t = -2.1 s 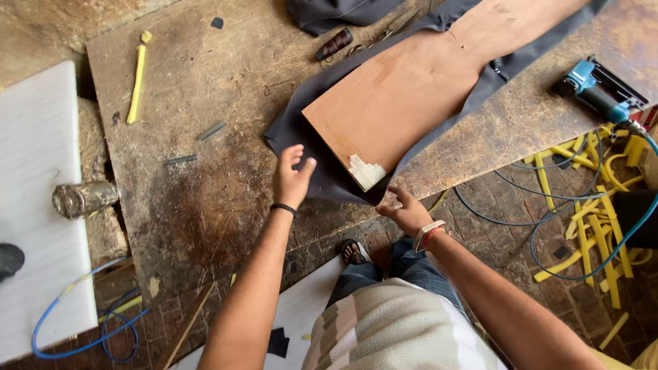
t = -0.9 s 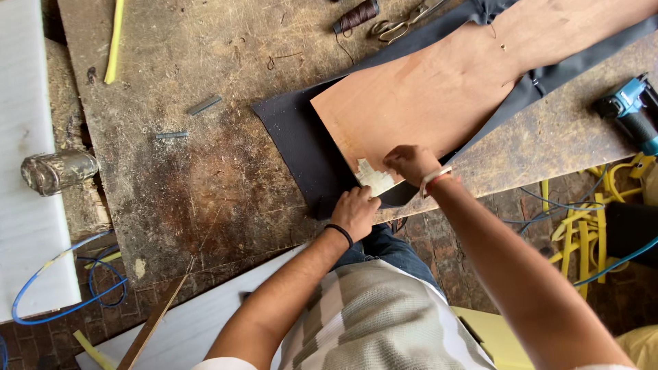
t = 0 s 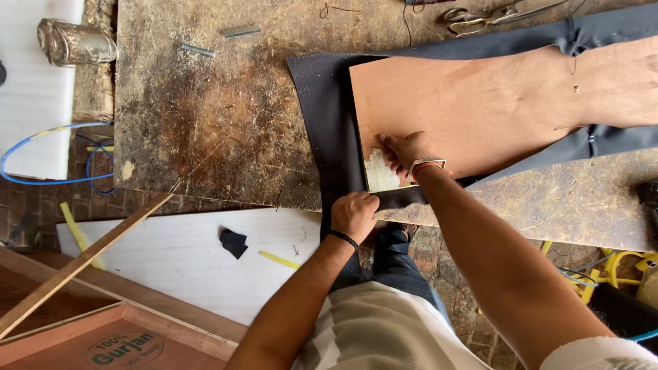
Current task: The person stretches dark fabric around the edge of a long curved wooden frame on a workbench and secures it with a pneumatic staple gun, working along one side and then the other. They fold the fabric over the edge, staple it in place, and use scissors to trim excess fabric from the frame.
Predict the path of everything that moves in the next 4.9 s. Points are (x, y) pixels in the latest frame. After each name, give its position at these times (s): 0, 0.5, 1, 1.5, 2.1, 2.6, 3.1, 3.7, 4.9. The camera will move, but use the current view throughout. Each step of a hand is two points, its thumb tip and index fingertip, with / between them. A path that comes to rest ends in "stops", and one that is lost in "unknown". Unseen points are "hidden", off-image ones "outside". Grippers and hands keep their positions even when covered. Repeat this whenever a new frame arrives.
long wooden board wrapped in dark fabric: (514, 108) (511, 109) (506, 106) (553, 94) (545, 95) (542, 93) (534, 95) (548, 132) (539, 138)
blue pneumatic staple gun: (650, 200) (650, 200) (650, 200) outside (438, 208) (414, 185) (428, 185) (424, 149) (405, 139)
left hand: (370, 209)/(369, 209) (358, 175)/(360, 183) (342, 147)/(352, 117) (324, 137)/(340, 106) (337, 140)/(349, 108) (362, 141)/(374, 107) (358, 140)/(373, 101) (356, 160)/(345, 135) (361, 143)/(358, 149)
right hand: (379, 135)/(386, 155) (376, 141)/(389, 163) (367, 131)/(377, 154) (608, 204)/outside (429, 224)/(437, 213) (401, 195)/(409, 199) (412, 196)/(420, 201) (415, 171)/(429, 158) (408, 150)/(419, 147)

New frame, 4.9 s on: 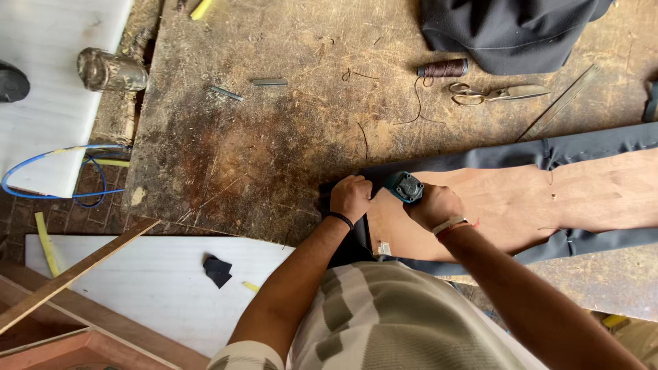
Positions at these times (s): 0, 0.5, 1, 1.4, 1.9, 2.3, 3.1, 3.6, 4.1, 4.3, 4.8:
long wooden board wrapped in dark fabric: (524, 200) (525, 202) (520, 204) (497, 182) (511, 131) (511, 131) (511, 131) (511, 131) (534, 170) (534, 170) (484, 162)
blue pneumatic staple gun: (407, 189) (387, 174) (404, 184) (396, 183) (416, 192) (461, 210) (636, 244) outside outside stops
left hand: (366, 188)/(363, 194) (365, 200)/(365, 203) (359, 199)/(362, 201) (343, 207)/(353, 206) (347, 247)/(350, 249) (372, 273)/(374, 275) (493, 270)/(499, 268) (509, 228)/(514, 226) (597, 135)/(585, 115) (594, 134)/(564, 126) (419, 106)/(408, 104)
right hand: (409, 199)/(419, 197) (390, 184)/(406, 182) (400, 197)/(416, 186) (386, 190)/(396, 188) (396, 196)/(406, 195) (438, 208)/(448, 213) (601, 249)/(609, 225) (635, 268)/outside (626, 229)/(647, 229) (621, 217)/(611, 238) (488, 244)/(475, 240)

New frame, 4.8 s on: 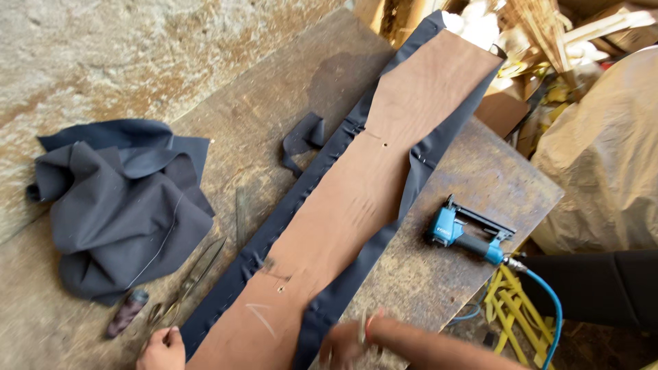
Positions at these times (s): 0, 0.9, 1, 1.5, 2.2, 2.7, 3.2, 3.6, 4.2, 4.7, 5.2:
long wooden board wrapped in dark fabric: (319, 228) (320, 255) (321, 257) (344, 231) (309, 281) (320, 277) (335, 253) (342, 241) (328, 246) (345, 261) (341, 274)
blue pneumatic staple gun: (469, 232) (469, 232) (469, 232) (460, 230) (533, 180) (535, 180) (535, 180) (535, 180) (535, 180) (533, 188) (509, 179)
left hand: (179, 313)/(174, 315) (269, 254)/(257, 250) (255, 285)/(242, 281) (330, 249)/(324, 239) (432, 204)/(426, 194) (437, 191)/(436, 188) (434, 157)/(425, 158) (427, 168)/(421, 165) (433, 162)/(427, 161) (469, 180)/(453, 173) (467, 175)/(452, 172)
right hand: (326, 365)/(322, 364) (360, 300)/(368, 308) (353, 333)/(357, 336) (432, 246)/(439, 226) (501, 200)/(499, 185) (460, 164)/(455, 166) (459, 175)/(469, 182) (447, 167)/(454, 177) (445, 151)/(448, 161) (521, 222)/(512, 189) (498, 212)/(501, 213)

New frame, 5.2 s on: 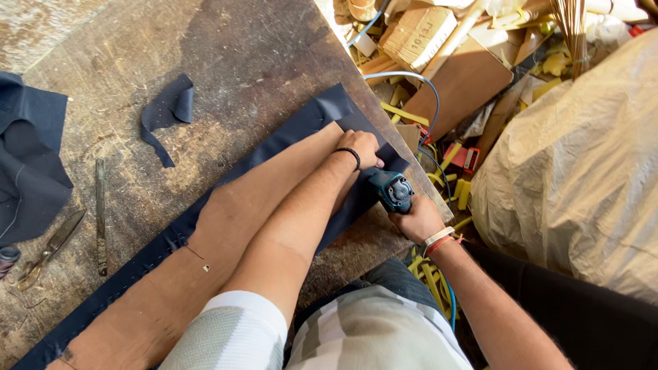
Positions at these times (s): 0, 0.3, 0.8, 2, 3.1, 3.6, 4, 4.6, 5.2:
long wooden board wrapped in dark fabric: (216, 252) (212, 254) (137, 325) stops
blue pneumatic staple gun: (394, 192) (387, 191) (358, 215) (335, 201) (276, 198) (267, 209) (268, 222) stops
large metal scissors: (47, 253) (47, 253) (47, 253) (47, 253) (47, 253) (47, 253) (54, 246) (72, 302) (241, 305)
left hand: (383, 164)/(371, 156) (386, 166)/(373, 159) (341, 140)/(345, 132) (251, 292)/(249, 285) (200, 348)/(200, 338) (147, 301)/(143, 294) (98, 239)/(82, 224) (136, 277)/(140, 278) (248, 272)/(254, 263)
right hand: (392, 215)/(398, 215) (392, 216)/(400, 215) (365, 242)/(359, 200) (345, 205)/(345, 167) (295, 195)/(288, 161) (294, 195)/(293, 181) (223, 289)/(226, 276) (187, 317)/(190, 303) (262, 319)/(272, 318)

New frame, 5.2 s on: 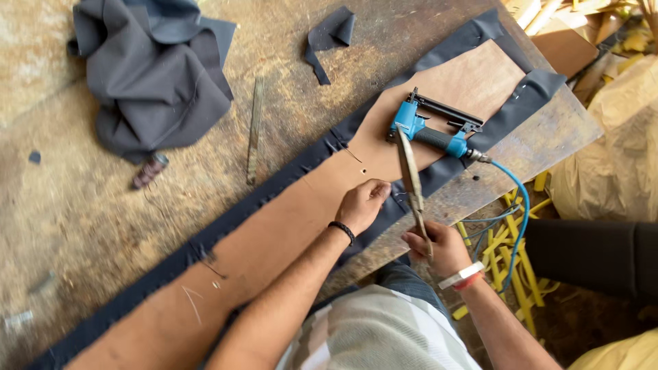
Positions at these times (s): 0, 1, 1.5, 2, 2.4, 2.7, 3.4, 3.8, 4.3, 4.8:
large metal scissors: (414, 195) (430, 242) (423, 243) (414, 222) (400, 209) (398, 207) (400, 200) (403, 200) (392, 202) (371, 186)
left hand: (390, 190)/(391, 186) (365, 190)/(363, 194) (361, 188)/(360, 191) (341, 154)/(342, 152) (343, 161)/(345, 157) (344, 157)/(345, 154) (349, 162)/(349, 159) (350, 169)/(354, 167) (323, 152)/(325, 153) (323, 150)/(325, 154)
right hand: (405, 236)/(409, 241) (433, 270)/(452, 281) (426, 273)/(441, 284) (417, 249)/(431, 266) (403, 235)/(415, 252) (402, 233)/(413, 251) (409, 229)/(420, 246) (409, 228)/(420, 245) (400, 229)/(413, 245) (376, 214)/(392, 228)

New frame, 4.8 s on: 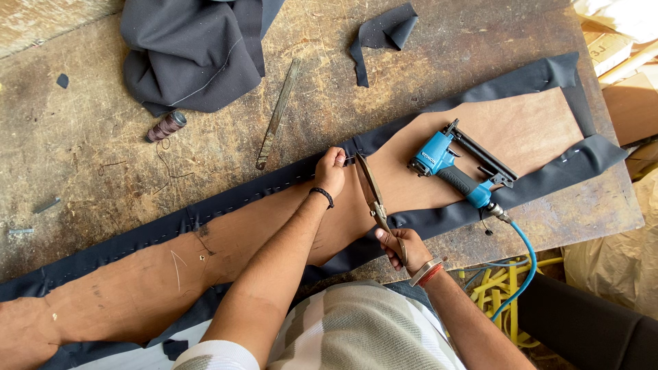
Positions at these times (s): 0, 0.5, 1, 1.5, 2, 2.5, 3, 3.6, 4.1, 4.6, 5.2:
large metal scissors: (377, 209) (378, 223) (318, 247) (307, 281) (295, 295) (309, 283) (310, 267) (280, 250) (268, 246) (252, 245) (172, 327)
left hand: (343, 150)/(344, 154) (281, 218)/(281, 218) (219, 338)/(213, 327) (248, 248)/(245, 248) (256, 252)/(255, 251) (257, 249)/(257, 249) (238, 225)/(240, 216) (226, 225)/(225, 225) (216, 231)/(217, 233) (171, 360)/(168, 350) (113, 307)/(115, 306)
right hand: (376, 231)/(388, 250) (383, 247)/(399, 260) (335, 265)/(356, 267) (318, 307)/(334, 294) (305, 329)/(332, 327) (318, 310)/(338, 303) (308, 297)/(334, 300) (287, 269)/(312, 278) (277, 266)/(298, 272) (262, 261)/(287, 264) (178, 350)/(208, 341)

